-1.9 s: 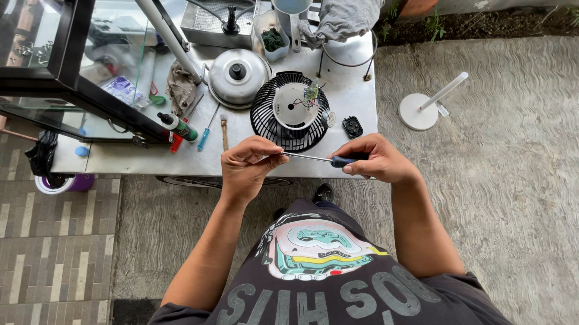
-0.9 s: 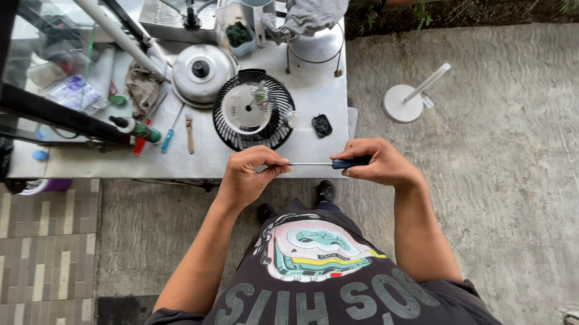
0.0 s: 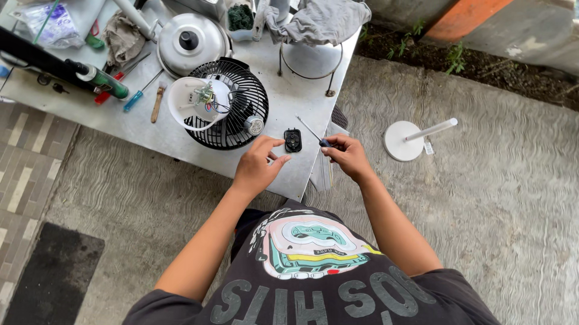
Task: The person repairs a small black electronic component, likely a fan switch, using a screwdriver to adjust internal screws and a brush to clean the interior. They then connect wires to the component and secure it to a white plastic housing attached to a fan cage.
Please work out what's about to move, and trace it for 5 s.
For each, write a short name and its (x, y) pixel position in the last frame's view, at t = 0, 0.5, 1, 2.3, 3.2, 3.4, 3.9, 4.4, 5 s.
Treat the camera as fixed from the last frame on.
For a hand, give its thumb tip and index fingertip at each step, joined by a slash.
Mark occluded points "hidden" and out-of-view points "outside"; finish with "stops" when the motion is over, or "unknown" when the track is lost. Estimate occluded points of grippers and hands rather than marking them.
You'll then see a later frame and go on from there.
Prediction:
dark blue-handled screwdriver: (319, 139) (310, 129) (304, 127) hidden hidden hidden hidden hidden (272, 132)
black plastic switch cover: (292, 140) (294, 144) (290, 152) (276, 121) (175, 91) (171, 91) (168, 92) (195, 97) (194, 98)
small green circuit board with wires: (205, 95) (205, 95) (205, 95) (205, 95) (218, 97) (215, 100) (208, 102) stops
left hand: (288, 160)/(282, 143) (292, 161)/(291, 133) (292, 166)/(286, 141) (269, 154)/(248, 125) (166, 97)/(169, 95) (163, 94)/(166, 96) (167, 99)/(168, 95) (191, 119)/(196, 101) (194, 122)/(196, 98)
right hand: (324, 150)/(323, 144) (309, 134)/(314, 131) (301, 134)/(309, 131) (278, 127)/(279, 121) (216, 115)/(227, 87) (207, 111)/(218, 91) (202, 114)/(209, 88) (209, 116)/(215, 95) (208, 118)/(207, 96)

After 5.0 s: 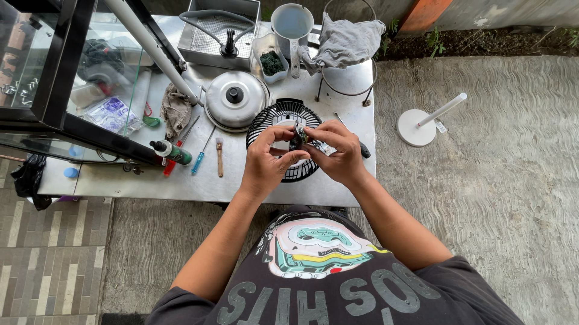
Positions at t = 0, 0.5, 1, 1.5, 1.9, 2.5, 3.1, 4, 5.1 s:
dark blue-handled screwdriver: (354, 136) (354, 136) (354, 136) (354, 136) (354, 136) (354, 136) (354, 136) (353, 122) (369, 125)
black plastic switch cover: (297, 135) (294, 137) (295, 131) (296, 131) (295, 131) (294, 127) (312, 112) (300, 111) (303, 113)
small green circuit board with wires: (302, 134) (299, 136) (300, 135) (301, 134) (300, 135) (300, 132) (324, 114) (314, 112) (319, 116)
left hand: (307, 155)/(294, 135) (304, 153)/(292, 131) (291, 145)/(293, 128) (292, 147)/(295, 128) (291, 148)/(294, 130) (301, 141)/(297, 123) (320, 122)/(313, 110) (305, 116)/(301, 106) (312, 119)/(300, 104)
right hand: (305, 149)/(306, 130) (308, 145)/(304, 132) (308, 143)/(304, 132) (307, 143)/(305, 132) (305, 144)/(305, 133) (313, 136)/(309, 130) (363, 97)/(360, 93) (350, 133)/(354, 125) (363, 137)/(355, 124)

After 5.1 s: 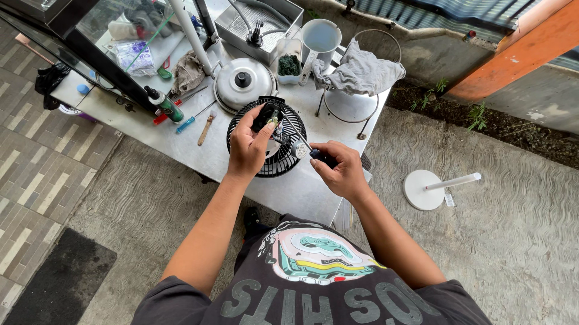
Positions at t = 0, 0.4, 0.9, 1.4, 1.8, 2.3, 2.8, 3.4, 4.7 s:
dark blue-handled screwdriver: (311, 150) (310, 150) (312, 149) (318, 149) (319, 149) (321, 147) (322, 145) (315, 148) (315, 157)
black plastic switch cover: (266, 116) (266, 115) (272, 116) (280, 116) stops
left hand: (270, 124)/(268, 107) (269, 122)/(270, 107) (275, 123)/(273, 106) (282, 126)/(279, 108) (284, 127)/(279, 107) (282, 128)/(278, 109) (282, 128)/(277, 109) (285, 131)/(282, 113) (282, 130)/(282, 109)
right hand: (313, 162)/(311, 147) (313, 162)/(310, 144) (315, 161)/(312, 143) (324, 151)/(316, 141) (324, 154)/(320, 143) (325, 157)/(324, 145) (325, 156)/(328, 143) (317, 162)/(314, 143) (322, 159)/(310, 146)

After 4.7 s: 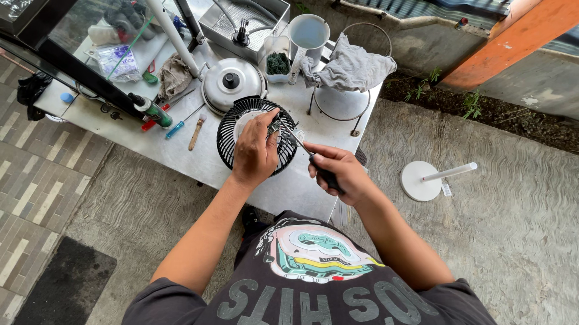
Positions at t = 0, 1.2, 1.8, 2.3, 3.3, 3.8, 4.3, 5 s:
right hand: (317, 159)/(305, 146) (305, 163)/(300, 145) (309, 163)/(305, 145) (307, 163)/(309, 147) (309, 162)/(313, 156) (309, 164)/(311, 153) (319, 152)/(305, 153) (321, 152)/(311, 148)

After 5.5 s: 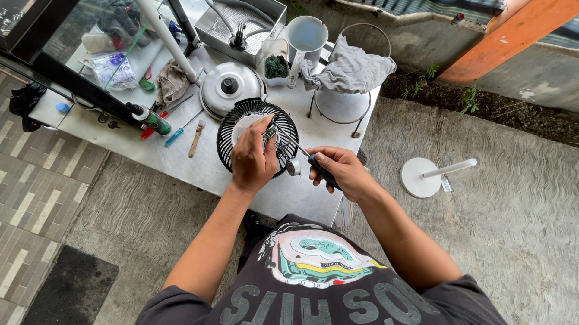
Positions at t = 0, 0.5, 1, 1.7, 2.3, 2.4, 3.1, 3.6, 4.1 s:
dark blue-handled screwdriver: (310, 157) (311, 155) (310, 154) (311, 155) (320, 158) (326, 152) (322, 151) (321, 152) (313, 153)
black plastic switch cover: (270, 126) (268, 127) (268, 126) (270, 126) (271, 127) (271, 126) (268, 134) (270, 139) (167, 186)
small green circuit board with wires: (270, 133) (269, 133) (269, 132) (271, 132) (271, 133) (271, 134) (271, 141) stops
black fan cage with white housing: (256, 139) (256, 139) (256, 139) (256, 139) (256, 139) (256, 139) (256, 139) (255, 140) (252, 159)
left hand: (272, 135)/(268, 117) (271, 134)/(267, 117) (271, 135)/(267, 116) (272, 135)/(268, 117) (274, 135)/(269, 115) (275, 136)/(269, 114) (281, 145)/(264, 118) (280, 150)/(262, 124) (244, 165)/(229, 146)
right hand: (318, 157)/(306, 154) (319, 153)/(308, 152) (319, 153)/(308, 151) (311, 168)/(317, 155) (329, 154)/(318, 159) (334, 150)/(323, 153) (322, 160)/(327, 153) (322, 155)/(328, 151) (304, 159)/(309, 167)

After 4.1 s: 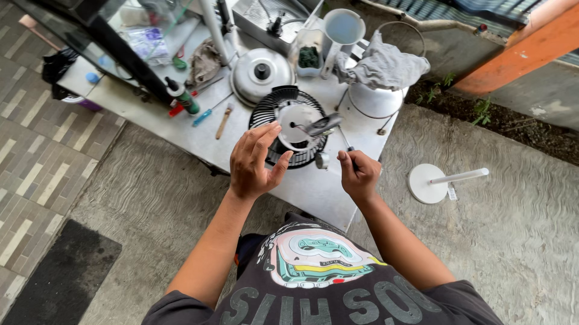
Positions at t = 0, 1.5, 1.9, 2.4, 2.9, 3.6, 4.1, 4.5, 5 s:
left hand: (290, 150)/(278, 129) (108, 110)/(105, 106) (75, 58)/(70, 53) outside outside (39, 31)/(37, 17) (144, 168)/(151, 161) (233, 217)/(236, 217) (309, 181)/(313, 177)
right hand: (340, 151)/(343, 160) (177, 102)/(179, 94) (131, 47)/(131, 39) outside outside (30, 23)/(46, 21) (139, 163)/(158, 164) (225, 216)/(240, 222) (339, 209)/(340, 212)

